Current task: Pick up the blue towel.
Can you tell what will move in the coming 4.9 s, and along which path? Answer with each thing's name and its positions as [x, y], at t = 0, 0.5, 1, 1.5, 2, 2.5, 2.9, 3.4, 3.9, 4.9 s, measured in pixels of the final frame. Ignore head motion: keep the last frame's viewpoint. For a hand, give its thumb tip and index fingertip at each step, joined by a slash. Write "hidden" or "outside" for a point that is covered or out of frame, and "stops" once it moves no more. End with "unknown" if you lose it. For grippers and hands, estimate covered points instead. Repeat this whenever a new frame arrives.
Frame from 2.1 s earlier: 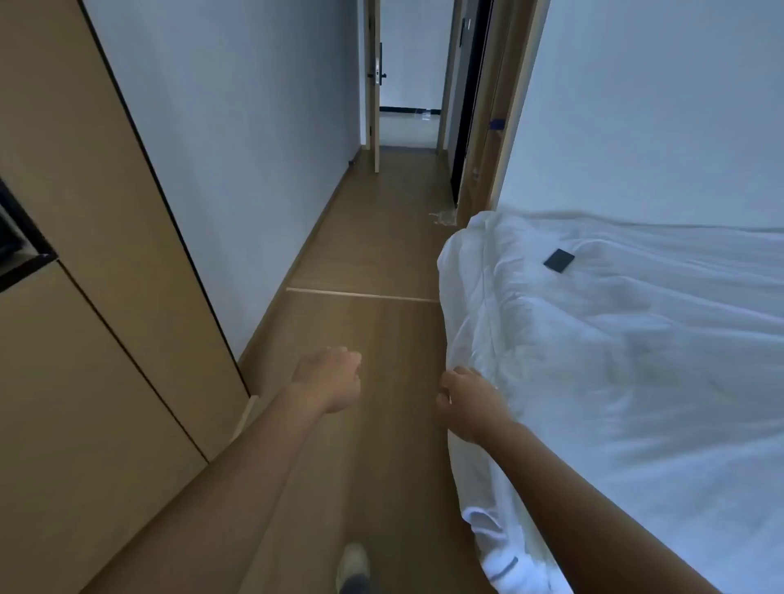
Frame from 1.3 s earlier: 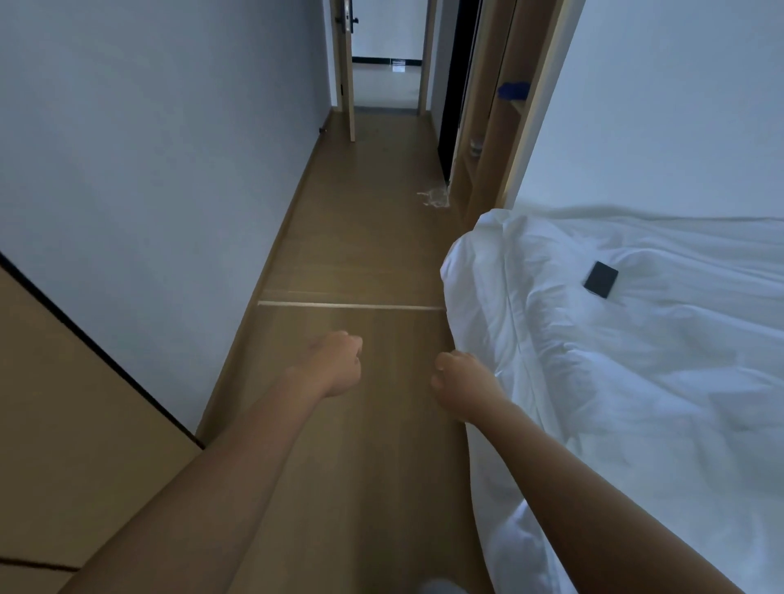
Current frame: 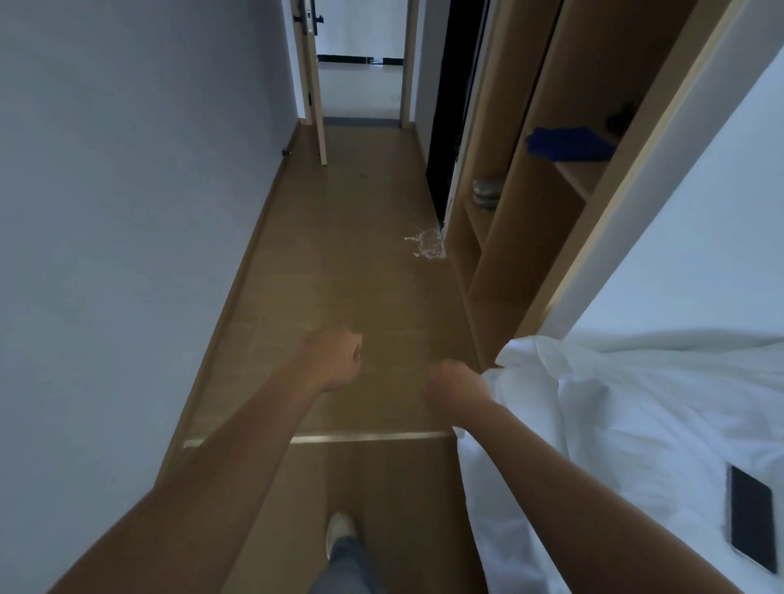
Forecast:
blue towel: [568, 145] [568, 145] [568, 145] [568, 145] [568, 145] [568, 145] [564, 141] [563, 134] [510, 130] [447, 90]
left hand: [356, 347]/[354, 350] [350, 234]/[352, 235] [391, 169]/[389, 171] [445, 138]/[445, 144] [492, 129]/[492, 131] [520, 132]/[530, 136] [533, 134]/[543, 137] [534, 129]/[547, 130] [531, 84]/[530, 98] [458, 68]/[462, 72]
right hand: [431, 384]/[433, 392] [395, 256]/[398, 258] [421, 189]/[423, 193] [461, 154]/[466, 160] [496, 143]/[496, 151] [546, 129]/[550, 135] [570, 139]/[571, 159] [567, 131]/[576, 137] [529, 102]/[532, 97] [461, 78]/[467, 76]

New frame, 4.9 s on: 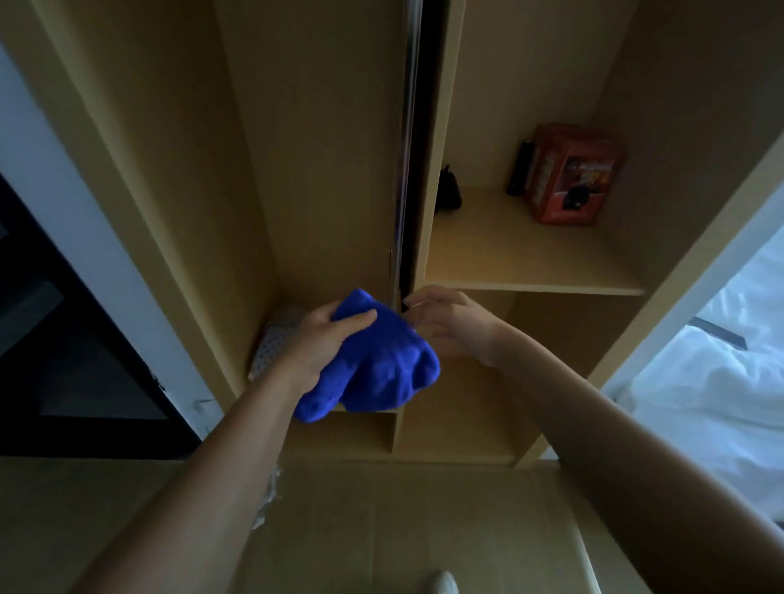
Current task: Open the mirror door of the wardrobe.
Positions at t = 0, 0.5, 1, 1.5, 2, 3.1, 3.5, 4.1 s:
blue towel: [371, 360] [365, 311] [359, 257] [329, 250] [340, 235] [386, 291] [399, 348] [397, 353]
full-length framed mirror door: [407, 159] [407, 159] [407, 159] [407, 159] [411, 54] [426, 77] [437, 88] [457, 79]
left hand: [377, 312]/[377, 309] [363, 236]/[368, 247] [382, 226]/[334, 168] [340, 214]/[324, 166] [354, 198]/[331, 145] [399, 251]/[382, 200] [420, 307]/[394, 239] [423, 302]/[387, 217]
right hand: [412, 320]/[399, 307] [365, 250]/[360, 265] [348, 183]/[338, 190] [418, 102]/[419, 92] [404, 106]/[413, 94] [439, 169]/[448, 134] [470, 190]/[468, 156] [519, 205]/[515, 175]

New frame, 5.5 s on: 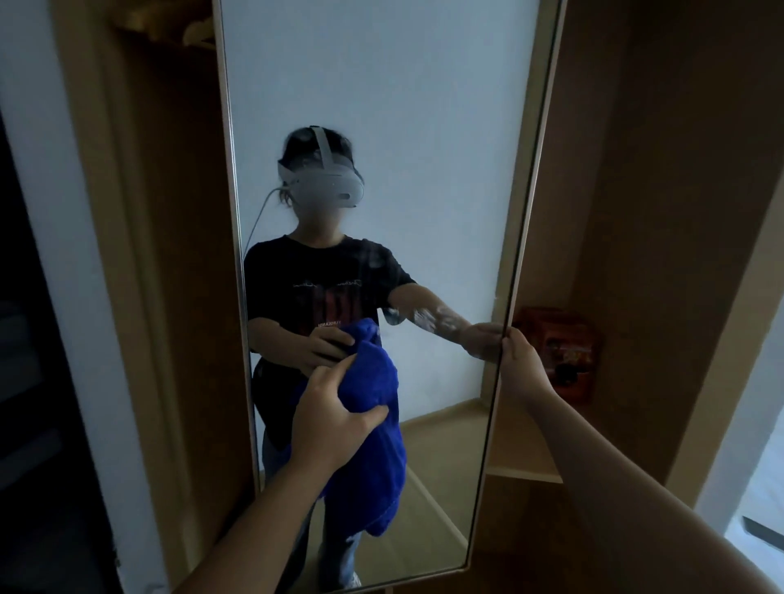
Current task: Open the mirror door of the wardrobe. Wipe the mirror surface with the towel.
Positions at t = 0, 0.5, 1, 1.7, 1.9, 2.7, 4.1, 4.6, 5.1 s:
blue towel: [368, 443] [333, 451] [301, 444] [315, 399] [321, 391] [328, 389] [301, 271] [325, 99] [320, 44]
full-length framed mirror door: [382, 282] [383, 282] [384, 284] [392, 274] [396, 272] [388, 270] [388, 270] [388, 270] [385, 184]
left hand: [387, 404]/[361, 350] [345, 414]/[313, 368] [312, 408]/[274, 363] [327, 368]/[297, 334] [331, 359]/[305, 334] [341, 356]/[315, 332] [275, 192]/[293, 205] [296, 45]/[301, 65] outside
right hand: [506, 340]/[493, 331] [503, 336]/[490, 332] [506, 337]/[493, 332] [504, 329]/[494, 320] [503, 327]/[494, 318] [473, 307]/[465, 297] [302, 226]/[330, 188] [319, 34]/[340, 4] outside

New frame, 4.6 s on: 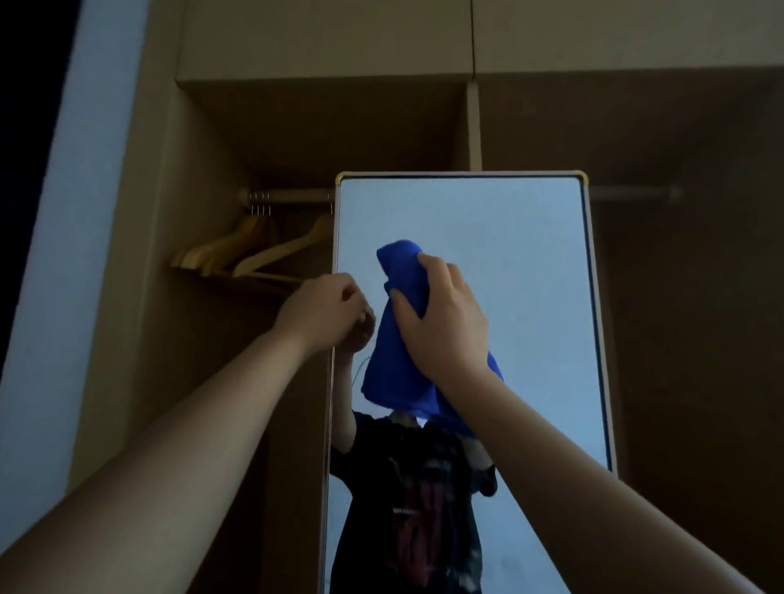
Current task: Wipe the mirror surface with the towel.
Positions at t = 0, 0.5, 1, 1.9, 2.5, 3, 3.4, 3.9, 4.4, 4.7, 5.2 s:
blue towel: [398, 343] [383, 285] [385, 266] [482, 253] [557, 275] [414, 283] [376, 301] [509, 300] [553, 315] [499, 313] [379, 373]
full-length framed mirror door: [472, 453] [451, 418] [451, 410] [460, 392] [454, 396] [451, 395] [457, 401] [457, 406] [455, 410] [454, 407] [462, 417]
left hand: [361, 289]/[364, 304] [342, 226]/[335, 204] [341, 251]/[353, 247] [330, 256]/[326, 233] [326, 263]/[342, 260] [329, 274]/[339, 279] [334, 291]/[341, 299] [326, 287]/[336, 283] [326, 298]/[342, 295] [329, 295]/[340, 299] [330, 334]/[344, 342]
right hand: [398, 287]/[415, 261] [360, 221]/[374, 203] [348, 218]/[352, 188] [478, 198]/[492, 168] [578, 218]/[595, 205] [401, 231]/[411, 210] [344, 256]/[347, 234] [513, 249]/[527, 230] [571, 259]/[593, 242] [512, 258]/[533, 238] [339, 349]/[347, 321]

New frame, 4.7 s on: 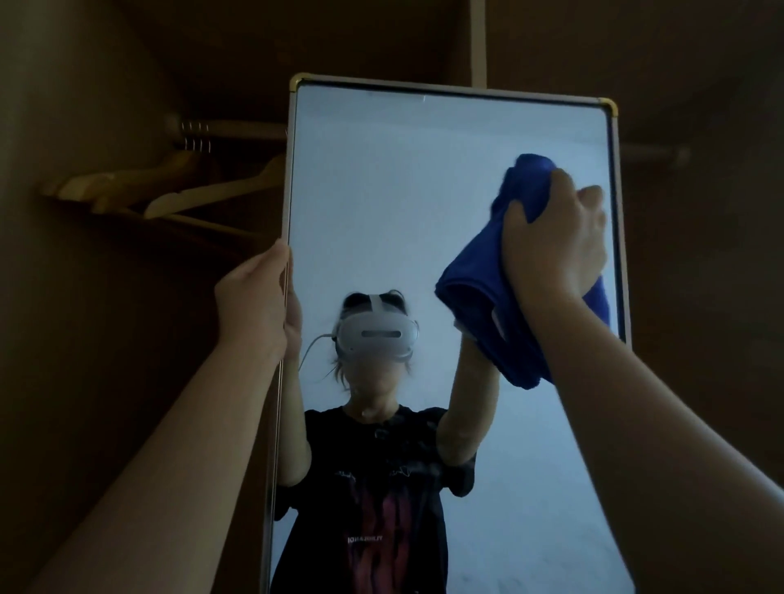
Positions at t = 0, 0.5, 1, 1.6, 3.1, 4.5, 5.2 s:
blue towel: [505, 272] [348, 346] [512, 361] [525, 401] [577, 487] [355, 378] outside
full-length framed mirror door: [453, 392] [463, 404] [460, 410] [459, 414] [456, 456] [460, 462] [466, 500]
left hand: [281, 240]/[295, 245] [281, 293]/[300, 304] [281, 300]/[294, 309] [272, 356]/[284, 385] [275, 449]/[286, 478] [249, 462]/[282, 473] [275, 461]/[284, 458]
right hand: [529, 196]/[555, 173] [294, 314]/[306, 276] [515, 301]/[538, 263] [514, 331]/[552, 298] [597, 421]/[624, 397] [333, 316]/[333, 285] outside

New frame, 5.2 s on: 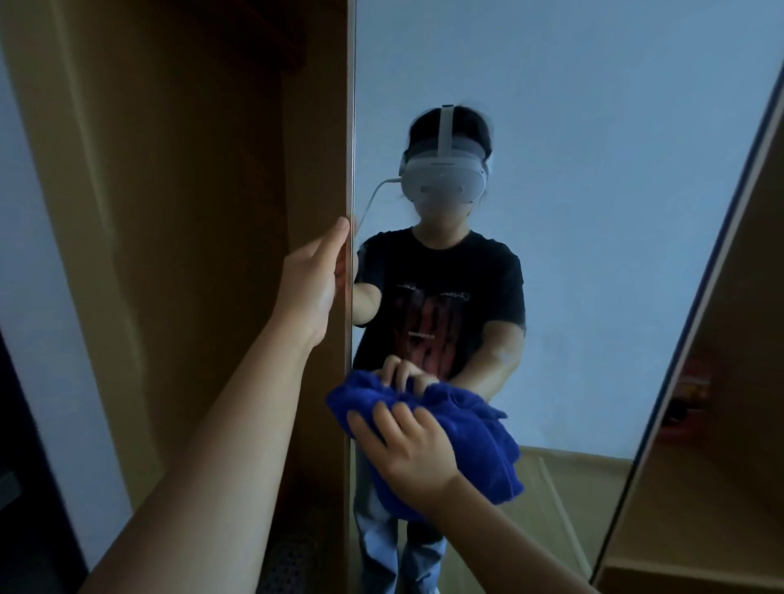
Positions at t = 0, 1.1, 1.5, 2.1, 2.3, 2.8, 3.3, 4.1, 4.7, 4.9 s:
blue towel: [439, 438] [498, 457] [535, 428] [577, 415] [562, 486] [672, 303] [628, 423] [558, 536] [388, 535] [374, 543]
full-length framed mirror door: [527, 263] [518, 278] [505, 287] [503, 291] [504, 291] [502, 281] [492, 287] [500, 298] [490, 311] [494, 316]
left hand: [351, 213]/[356, 224] [349, 362]/[371, 369] [352, 392]/[365, 402] [350, 395]/[362, 398] [348, 396]/[359, 401] [355, 392]/[368, 408] [346, 404]/[354, 403] [346, 418]/[352, 416] [351, 415]/[366, 428] [348, 416]/[362, 416]
right hand: [371, 422]/[357, 405] [442, 436]/[428, 417] [478, 408]/[457, 390] [526, 384]/[519, 365] [509, 463]/[486, 449] [626, 257]/[621, 232] [605, 389]/[609, 368] [561, 511]/[581, 488] [374, 502]/[379, 490] [350, 515]/[359, 497]

